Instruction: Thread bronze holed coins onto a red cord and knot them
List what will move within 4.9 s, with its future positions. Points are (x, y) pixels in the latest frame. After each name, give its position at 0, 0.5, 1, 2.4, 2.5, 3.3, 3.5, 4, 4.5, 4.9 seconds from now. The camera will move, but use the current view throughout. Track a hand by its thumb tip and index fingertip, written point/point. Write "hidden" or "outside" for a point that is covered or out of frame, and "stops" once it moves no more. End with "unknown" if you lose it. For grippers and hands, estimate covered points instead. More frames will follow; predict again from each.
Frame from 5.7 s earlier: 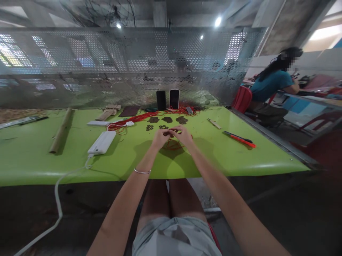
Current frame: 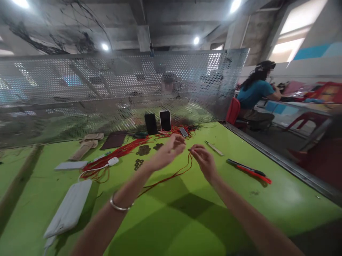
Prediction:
red cord: (167, 178) (175, 182) (173, 182) (204, 166) (205, 175) (204, 174) (206, 173) stops
right hand: (191, 151)/(189, 151) (185, 151)/(183, 149) (187, 152)/(184, 148) (252, 149)/(252, 150) (230, 153)/(236, 144) (174, 179)/(175, 185) (174, 180)/(176, 187) (175, 188)/(174, 191) (174, 194)/(171, 194) (176, 196)/(170, 195)

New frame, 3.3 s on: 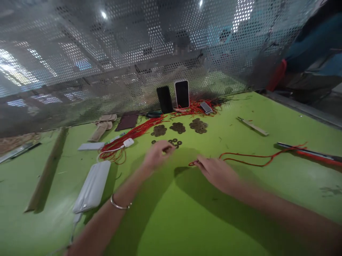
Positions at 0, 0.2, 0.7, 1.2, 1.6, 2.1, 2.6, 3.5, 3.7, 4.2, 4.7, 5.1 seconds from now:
left hand: (173, 149)/(173, 151) (162, 134)/(161, 131) (164, 133)/(164, 130) (162, 133)/(164, 131) (171, 131)/(171, 129) (180, 130)/(182, 128) (180, 130)/(182, 128) (180, 131)/(182, 128) (180, 131)/(181, 129) (188, 128)/(187, 126) (195, 127)/(195, 126) (194, 127)/(194, 125)
right hand: (197, 162)/(198, 169) (198, 164)/(200, 172) (199, 173)/(197, 176) (198, 180)/(194, 178) (201, 181)/(192, 179) (201, 184)/(188, 180) (200, 186)/(188, 180) (195, 189)/(187, 184) (196, 188)/(186, 184) (197, 190)/(186, 184) (197, 194)/(188, 190) (197, 195)/(188, 191)

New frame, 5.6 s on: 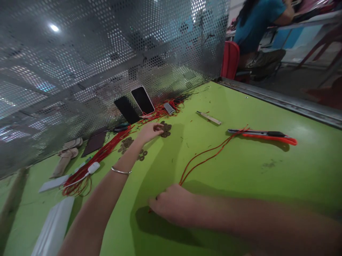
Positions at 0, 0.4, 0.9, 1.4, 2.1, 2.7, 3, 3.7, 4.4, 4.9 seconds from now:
red cord: (200, 158) (200, 157) (200, 159) (200, 161) (198, 160) (197, 160) (198, 160) (201, 162) (205, 153) (194, 163)
bronze holed coin: hidden hidden hidden hidden (129, 187) (132, 180) stops
bronze holed coin: hidden hidden hidden (144, 184) (135, 182) stops
bronze holed coin: hidden hidden hidden hidden (118, 172) (121, 173) (148, 172) (165, 168) (172, 172) (166, 174)
left hand: (163, 132)/(164, 128) (165, 133)/(166, 131) (160, 135)/(157, 134) (148, 184)/(151, 178) (134, 185)/(138, 182) (124, 178)/(126, 173) (143, 184)/(153, 176) (156, 179)/(167, 170) (154, 201)/(157, 176) (150, 196)/(155, 205)
right hand: (163, 211)/(155, 207) (163, 210)/(155, 208) (162, 209)/(156, 208) (170, 203)/(158, 200) (177, 186)/(161, 185) (176, 187)/(161, 186) (178, 189)/(161, 190) (172, 204)/(158, 207) (187, 171)/(176, 173) (156, 196)/(147, 186)

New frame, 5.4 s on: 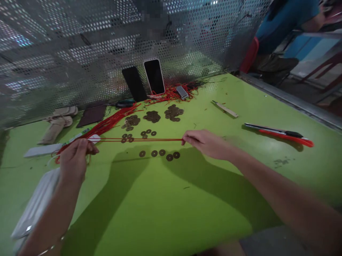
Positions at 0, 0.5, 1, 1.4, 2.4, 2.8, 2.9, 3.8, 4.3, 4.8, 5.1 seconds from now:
red cord: (140, 140) (135, 138) (122, 155) (122, 154) (122, 155) (182, 130) (186, 124) (190, 146) (192, 143) (196, 141) (195, 141)
left hand: (86, 140)/(89, 150) (32, 146)/(39, 154) (167, 170)/(169, 174) (161, 169)/(163, 176) (164, 175)/(166, 179) (136, 160)/(142, 162) (131, 157)/(136, 159) (146, 171)/(150, 173) (151, 175)/(153, 180) (144, 160)/(143, 152) (145, 159)/(144, 157)
right hand: (184, 140)/(183, 146) (191, 131)/(192, 137) (171, 168)/(173, 170) (171, 167)/(167, 162) (176, 170)/(172, 169) (224, 107)/(226, 105) (245, 97)/(243, 103) (155, 164)/(149, 155) (160, 173)/(161, 174) (163, 161)/(167, 167) (163, 164)/(166, 169)

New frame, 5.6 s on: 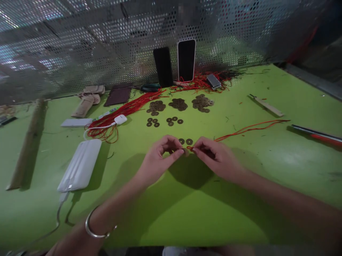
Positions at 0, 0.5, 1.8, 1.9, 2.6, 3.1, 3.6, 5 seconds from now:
red cord: (235, 133) (234, 133) (232, 133) (232, 133) (233, 132) (232, 132) (231, 133) (195, 182)
bronze holed coin: (185, 151) (182, 149) (186, 153) (186, 153) (188, 157) (188, 158) (190, 159) (189, 154)
left hand: (183, 151)/(180, 147) (180, 150)/(180, 147) (187, 155)/(186, 154) (187, 155)/(186, 154) (185, 154)/(185, 154) (186, 157)/(186, 157) (188, 163)/(188, 160) (208, 215)/(207, 207)
right hand: (195, 151)/(195, 155) (193, 155)/(192, 158) (191, 158)/(193, 160) (191, 159)/(192, 159) (194, 161)/(193, 160) (194, 162)/(193, 163) (191, 164)/(191, 163) (190, 154)/(190, 159)

